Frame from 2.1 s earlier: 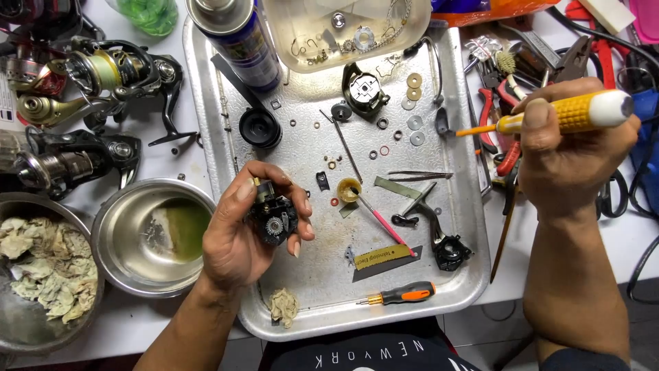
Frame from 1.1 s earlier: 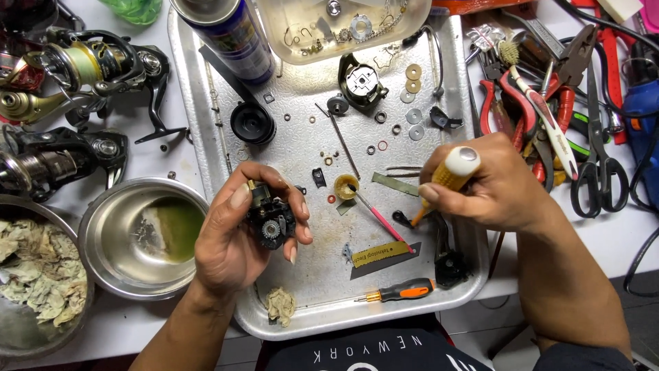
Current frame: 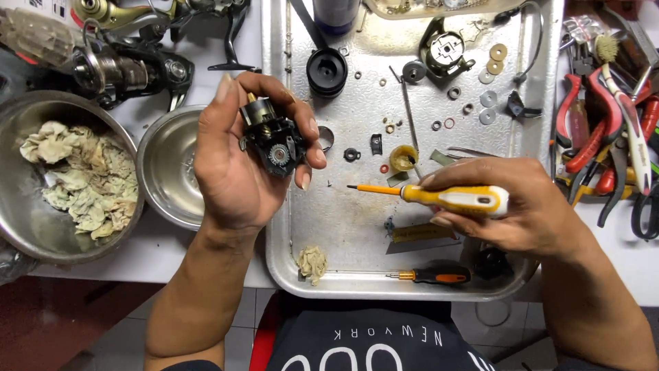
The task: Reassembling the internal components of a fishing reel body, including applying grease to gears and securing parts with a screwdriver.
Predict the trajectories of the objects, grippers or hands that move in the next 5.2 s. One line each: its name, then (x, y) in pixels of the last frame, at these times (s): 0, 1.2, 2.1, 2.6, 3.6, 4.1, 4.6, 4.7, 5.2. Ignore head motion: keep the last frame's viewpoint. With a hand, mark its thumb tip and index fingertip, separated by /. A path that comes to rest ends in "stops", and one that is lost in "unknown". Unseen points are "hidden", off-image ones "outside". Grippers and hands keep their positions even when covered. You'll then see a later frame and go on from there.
black reel body with gears: (273, 141) (302, 145) (311, 146) (316, 147) (321, 150) (317, 152) (321, 152) (320, 151) (314, 152)
yellow and white screwdriver: (438, 197) (590, 139) (608, 138) (580, 165) (649, 164) (500, 241) (496, 254) (507, 249) (604, 189)
small black and orange screwdriver: (432, 275) (432, 275) (432, 275) (432, 275) (432, 275) (432, 275) (425, 268) (428, 257) (430, 265)
metal tweezers: (472, 154) (472, 154) (486, 144) stops
left hand: (229, 86)/(284, 102) (265, 94)/(308, 115) (277, 101)/(315, 121) (284, 101)/(321, 121) (290, 101)/(328, 121) (289, 104)/(324, 121) (293, 103)/(326, 121) (289, 101)/(325, 120) (285, 103)/(323, 121)
right hand: (438, 224)/(430, 186) (574, 127)/(606, 121) (598, 128)/(629, 119) (560, 155)/(589, 156) (647, 152)/outside (480, 256)/(486, 237) (487, 277)/(486, 253) (492, 268)/(493, 246) (620, 170)/(604, 167)

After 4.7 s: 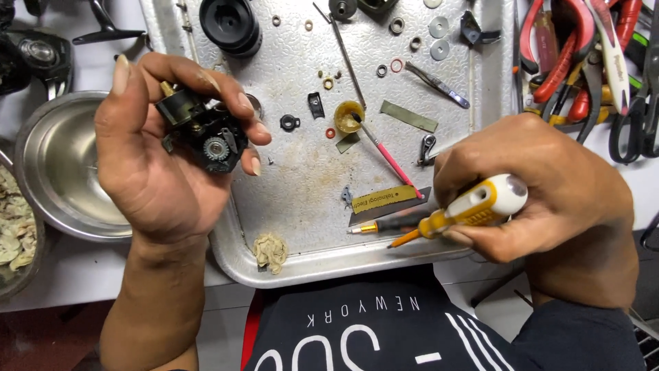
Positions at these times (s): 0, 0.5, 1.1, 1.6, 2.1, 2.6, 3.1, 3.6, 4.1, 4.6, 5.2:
black reel body with gears: (205, 133) (196, 136) (191, 134) (199, 102) (197, 96) (203, 101) (204, 102) (207, 106) (205, 106) (242, 121) (241, 160)
yellow and white screwdriver: (463, 211) (569, 122) (566, 25) outside outside outside outside outside outside outside (475, 58)
left hand: (125, 73)/(204, 90) (126, 76)/(200, 91) (128, 71)/(198, 90) (149, 53)/(213, 79) (147, 52)/(212, 83) (159, 62)/(222, 92) (163, 59)/(222, 92) (165, 64)/(225, 96) (168, 64)/(223, 96) (276, 101)/(290, 92) (290, 152)/(296, 137)
right hand: (448, 235)/(449, 210) (586, 95)/(569, 93) outside outside outside outside outside outside outside outside (549, 34)/(504, 10)

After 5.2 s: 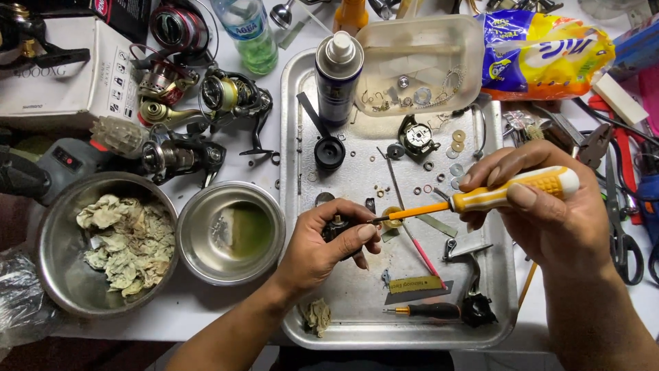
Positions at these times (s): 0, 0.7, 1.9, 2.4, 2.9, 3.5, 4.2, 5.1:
black reel body with gears: (338, 233) (336, 232) (332, 215) (335, 216) (335, 217) (333, 217) (330, 215) (327, 213)
yellow and white screwdriver: (484, 198) (491, 210) (463, 222) (437, 229) (435, 230) (442, 232) (436, 217) (431, 214)
left hand: (372, 232)/(373, 224) (371, 231)/(376, 235) (351, 225)/(352, 186) (353, 226)/(355, 188) (355, 226)/(358, 189) (350, 225)/(355, 189) (348, 221)/(353, 188) (344, 219)/(347, 192)
right hand: (515, 194)/(496, 180) (508, 221)/(506, 188) (480, 238)/(482, 208) (447, 246)/(453, 224) (442, 246)/(448, 224) (451, 260)/(458, 218) (470, 235)/(482, 188) (468, 222)/(472, 192)

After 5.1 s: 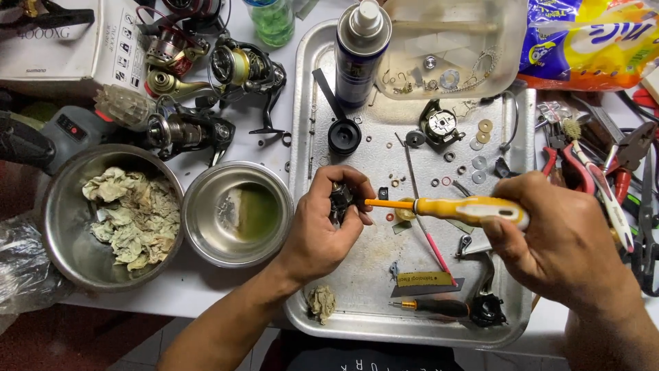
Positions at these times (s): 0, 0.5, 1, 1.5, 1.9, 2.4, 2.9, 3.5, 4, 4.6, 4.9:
yellow and white screwdriver: (451, 209) (451, 209) (448, 204) (451, 203) (452, 204) (448, 196) (445, 195) (445, 200) (445, 190) (443, 200) (437, 202)
left hand: (358, 210)/(364, 181) (359, 211)/(365, 182) (358, 209)/(363, 182) (348, 196)/(359, 159) (350, 194)/(358, 152) (351, 194)/(355, 150) (349, 192)/(351, 147) (353, 194)/(355, 146) (352, 195)/(353, 145) (355, 195)/(357, 148) (340, 184)/(342, 143)
right hand: (493, 222)/(498, 189) (491, 211)/(514, 225) (496, 206)/(487, 194) (492, 214)/(514, 215) (494, 197)/(522, 226) (504, 206)/(495, 187) (492, 205)/(503, 179) (494, 201)/(508, 219) (496, 193)/(507, 164) (490, 197)/(497, 202) (469, 211)/(472, 195)

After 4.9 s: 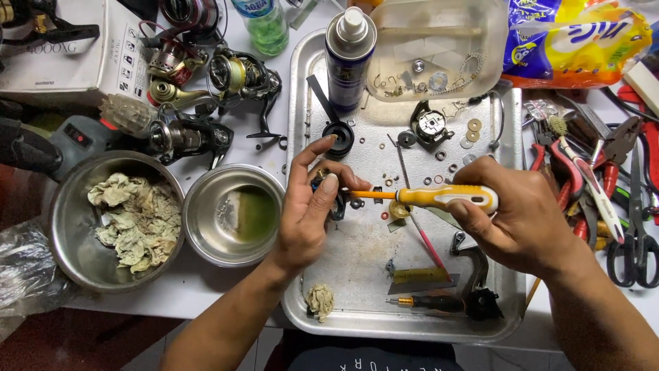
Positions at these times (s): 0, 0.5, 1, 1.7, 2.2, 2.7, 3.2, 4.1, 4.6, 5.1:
black reel body with gears: (327, 194) (311, 196) (319, 198) (338, 203) (349, 207) (353, 203) (347, 181) (356, 186) (369, 196) (371, 200)
yellow and white screwdriver: (426, 197) (407, 213) (412, 210) (372, 287) (377, 278) stops
pink-handled grease brush: (426, 242) (426, 242) (426, 242) (426, 242) (418, 241) (443, 206) (460, 197) (438, 206) (462, 251) (443, 259)
left hand: (331, 179)/(332, 141) (322, 181)/(314, 141) (332, 180)/(323, 139) (316, 176)/(329, 146) (336, 216)/(349, 150) (341, 213)/(353, 146) (342, 189)/(340, 154) (351, 192)/(350, 158) (366, 211)/(363, 169) (374, 221)/(363, 176)
right hand: (457, 204)/(460, 189) (420, 224)/(405, 203) (427, 228)/(414, 203) (389, 306)/(393, 289) (416, 252)/(438, 250) (451, 230)/(450, 192) (461, 200)/(447, 194) (427, 211)/(418, 205) (458, 257)/(454, 243) (436, 267)/(436, 247)

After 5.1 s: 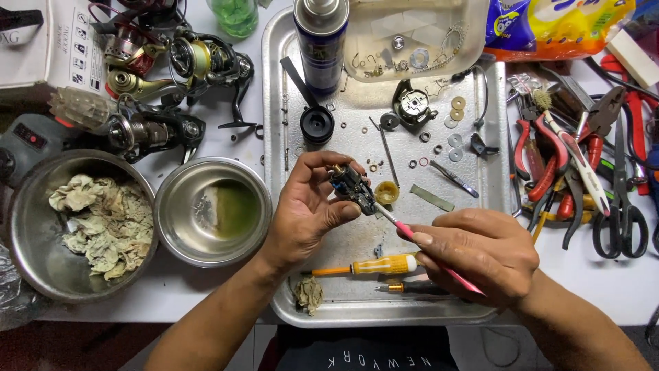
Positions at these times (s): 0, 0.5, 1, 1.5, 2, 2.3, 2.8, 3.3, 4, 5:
black reel body with gears: (353, 189) (354, 188) (356, 191) (359, 192) (360, 193) (361, 194) (363, 197) (363, 195) (365, 197) (367, 199)
pink-handled grease brush: (428, 247) (425, 245) (428, 246) (429, 249) (424, 245) (422, 246) (435, 247) (423, 254) (448, 238) (451, 233)
left hand: (356, 211)/(343, 163) (357, 213)/(343, 163) (362, 216)/(347, 165) (368, 216)/(350, 166) (367, 214)/(351, 165) (368, 214)/(352, 166) (370, 219)/(357, 169) (366, 205)/(357, 163) (364, 205)/(366, 163) (362, 211)/(368, 169)
right hand: (423, 255)/(422, 234) (417, 250)/(414, 229) (419, 252)/(416, 233) (418, 249)/(412, 240) (414, 247)/(410, 241) (416, 249)/(411, 242) (421, 250)/(418, 240) (414, 251)/(410, 247) (437, 244)/(424, 232) (448, 233)/(435, 224)

